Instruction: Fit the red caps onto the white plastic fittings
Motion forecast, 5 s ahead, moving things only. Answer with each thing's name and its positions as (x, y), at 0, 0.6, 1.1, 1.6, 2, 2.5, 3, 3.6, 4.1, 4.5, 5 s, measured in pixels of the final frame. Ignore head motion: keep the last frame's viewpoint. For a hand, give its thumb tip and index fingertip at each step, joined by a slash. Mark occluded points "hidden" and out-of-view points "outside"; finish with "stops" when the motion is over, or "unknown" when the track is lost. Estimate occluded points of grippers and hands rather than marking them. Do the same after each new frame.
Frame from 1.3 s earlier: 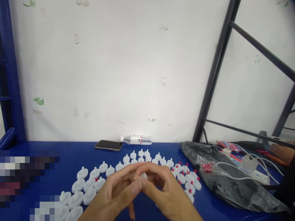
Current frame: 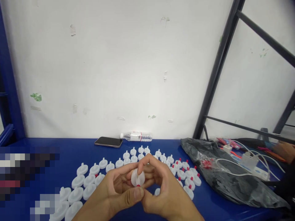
white plastic fitting: (138, 178) (165, 165) (151, 185) stops
white plastic fitting: hidden hidden hidden (168, 175) (160, 165) (144, 178) (143, 176) (140, 174) (136, 174) (137, 179) (152, 163)
small red cap: (138, 185) (148, 181) (152, 179) stops
left hand: (144, 190)/(152, 165) (127, 188)/(134, 183) (131, 191)/(139, 186) (133, 190)/(139, 194) (135, 184)/(138, 181) (135, 184)/(141, 179) (133, 183)/(140, 178) (130, 182)/(138, 174) (133, 183)/(138, 174) (134, 184)/(136, 174) (127, 182)/(132, 175)
right hand: (140, 199)/(138, 179) (156, 162)/(155, 166) (157, 173)/(155, 178) (170, 170)/(169, 172) (161, 163)/(161, 166) (138, 184)/(139, 177) (139, 186)/(139, 175) (139, 178)/(135, 172) (132, 179)/(133, 162) (133, 183)/(131, 170) (147, 168)/(152, 166)

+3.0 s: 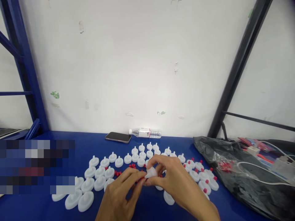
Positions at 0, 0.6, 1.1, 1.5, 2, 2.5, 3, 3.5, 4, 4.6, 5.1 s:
white plastic fitting: (151, 174) (147, 171) (143, 171) (143, 176) (161, 161) (181, 169) (180, 177) stops
white plastic fitting: (169, 171) (169, 171) (169, 171) (169, 171) (169, 171) (169, 171) (169, 171) (169, 171) (170, 167) (155, 175) (152, 174)
left hand: (140, 180)/(148, 175) (137, 178)/(145, 171) (140, 179)/(145, 171) (141, 181)/(144, 171) (135, 178)/(140, 171) (135, 184)/(142, 181) (135, 184)/(143, 183) (135, 184)/(143, 180) (135, 184)/(142, 187) (139, 185)/(147, 178) (140, 184)/(147, 179)
right hand: (146, 183)/(146, 172) (146, 175)/(143, 169) (139, 176)/(140, 158) (140, 180)/(138, 166) (155, 166)/(161, 164) (170, 155)/(172, 161) (179, 169)/(176, 174) (178, 168)/(172, 166) (171, 161)/(171, 164) (151, 176)/(149, 177) (150, 181)/(144, 173)

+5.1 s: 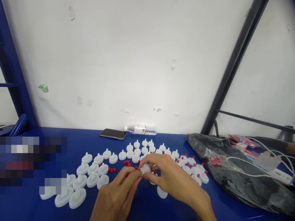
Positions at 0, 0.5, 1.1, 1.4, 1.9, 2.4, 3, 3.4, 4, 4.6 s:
white plastic fitting: (146, 169) (142, 168) (141, 171) (141, 170) (141, 174) (142, 171) (143, 171) (165, 152) (160, 172) (160, 172)
small red cap: hidden hidden hidden hidden hidden hidden (142, 181) (151, 174) (162, 166) (162, 166)
left hand: (134, 180)/(141, 174) (133, 180)/(138, 178) (135, 183)/(141, 172) (136, 185)/(144, 176) (135, 190)/(147, 184) (137, 186)/(146, 174) (136, 184)/(143, 172) (132, 178)/(140, 175) (133, 178)/(140, 172) (120, 181)/(131, 170)
right hand: (144, 176)/(138, 169) (144, 176)/(135, 156) (140, 184)/(133, 155) (142, 187)/(132, 162) (146, 202)/(130, 169) (144, 194)/(126, 169) (145, 186)/(132, 173) (162, 149)/(161, 153) (163, 156)/(161, 162) (170, 157)/(163, 155)

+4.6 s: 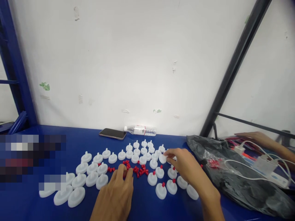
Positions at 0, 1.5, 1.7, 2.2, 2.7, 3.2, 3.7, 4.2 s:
white plastic fitting: (163, 158) (149, 163) (149, 163) (148, 165) (143, 173) (143, 179) (144, 176) (145, 181)
small red cap: hidden hidden hidden hidden (147, 186) (147, 193) (149, 188) (147, 182)
left hand: (119, 181)/(130, 170) (132, 182)/(143, 173) (129, 182)/(142, 173) (130, 184)/(142, 172) (141, 186)/(141, 162) (140, 195)/(144, 168) (145, 191)/(144, 165) (144, 184)/(145, 169)
right hand: (169, 158)/(163, 156) (147, 167)/(153, 172) (146, 166)/(153, 172) (147, 166)/(154, 173) (145, 173)/(136, 174) (145, 216)/(139, 181) (145, 211)/(135, 175) (142, 193)/(136, 189)

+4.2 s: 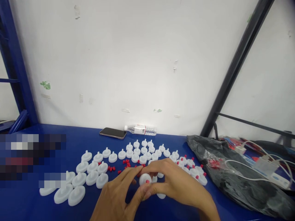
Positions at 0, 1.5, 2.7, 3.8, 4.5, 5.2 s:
white plastic fitting: (145, 180) (166, 166) stops
white plastic fitting: hidden (173, 158) (161, 155) (158, 159) (143, 179) (143, 175)
small red cap: (147, 182) (168, 161) stops
left hand: (144, 183)/(145, 168) (136, 179)/(142, 172) (142, 196)/(145, 200) (149, 200)/(154, 200) (138, 177)/(143, 171) (140, 169)/(139, 169)
right hand: (142, 192)/(136, 188) (175, 154)/(171, 160) (161, 157)/(160, 153) (157, 165)/(153, 147) (145, 193)/(134, 154) (144, 186)/(133, 160)

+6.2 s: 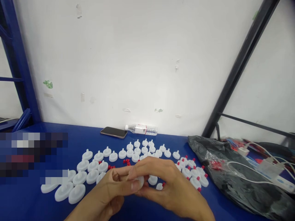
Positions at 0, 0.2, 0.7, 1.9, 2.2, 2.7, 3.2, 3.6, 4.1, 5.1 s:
white plastic fitting: (140, 181) (140, 180) (175, 153) (169, 160) (169, 160) (169, 160) hidden hidden hidden hidden
white plastic fitting: (176, 155) (176, 155) hidden (174, 155) (175, 155) (173, 140) (143, 176) (138, 177) (138, 173) (134, 179)
small red cap: hidden hidden (173, 147) (171, 155) (171, 155) (171, 155) hidden hidden hidden hidden
small red cap: hidden hidden hidden hidden hidden hidden (124, 161) (131, 169) hidden hidden
right hand: (134, 193)/(124, 179) (132, 193)/(127, 183) (173, 147)/(171, 149) (183, 163)/(172, 151) (183, 162)/(172, 150) (170, 141)/(174, 133) (145, 188)/(140, 147) (140, 188)/(131, 148) (140, 186)/(131, 157) (126, 195)/(124, 177)

